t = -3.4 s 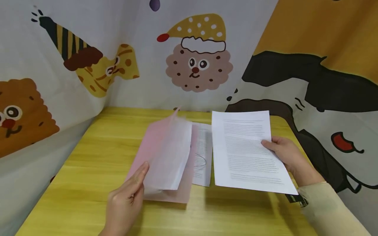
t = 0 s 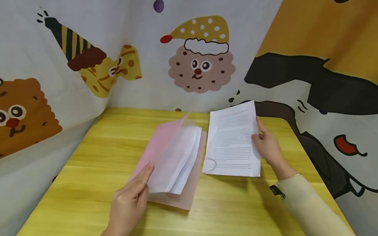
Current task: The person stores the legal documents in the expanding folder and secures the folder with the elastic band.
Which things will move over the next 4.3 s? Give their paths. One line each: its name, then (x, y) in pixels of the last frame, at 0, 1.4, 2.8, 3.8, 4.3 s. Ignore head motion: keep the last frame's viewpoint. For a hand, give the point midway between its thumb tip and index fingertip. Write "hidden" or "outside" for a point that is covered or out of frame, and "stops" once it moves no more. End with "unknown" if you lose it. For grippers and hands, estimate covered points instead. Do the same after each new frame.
pink expanding folder: (168, 160) (164, 163) (185, 164) (179, 154) (190, 163)
white printed document: (233, 141) (242, 174) (276, 176) (312, 168) (281, 180)
left hand: (148, 174) (156, 180) (172, 180) (151, 169) (188, 183)
right hand: (256, 126) (249, 156) (264, 157) (281, 144) (260, 152)

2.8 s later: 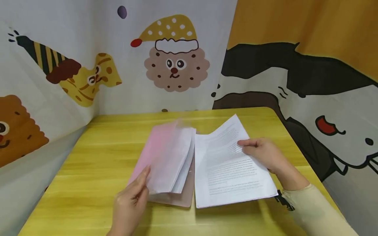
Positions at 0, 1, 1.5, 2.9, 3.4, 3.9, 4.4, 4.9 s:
pink expanding folder: (162, 161) (159, 151) (164, 160) (161, 158) (158, 157) (153, 159) stops
white printed document: (230, 165) (242, 157) (226, 169) (191, 165) hidden hidden hidden hidden
left hand: (145, 178) (125, 169) (159, 179) (178, 179) (169, 183) (137, 164) (179, 168) (175, 170)
right hand: (241, 148) (252, 134) (233, 144) (190, 153) (202, 148) (244, 133) (200, 146) (202, 146)

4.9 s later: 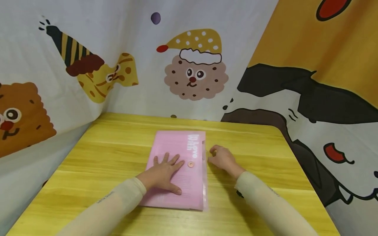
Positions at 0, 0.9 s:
left hand: (184, 178) (182, 168)

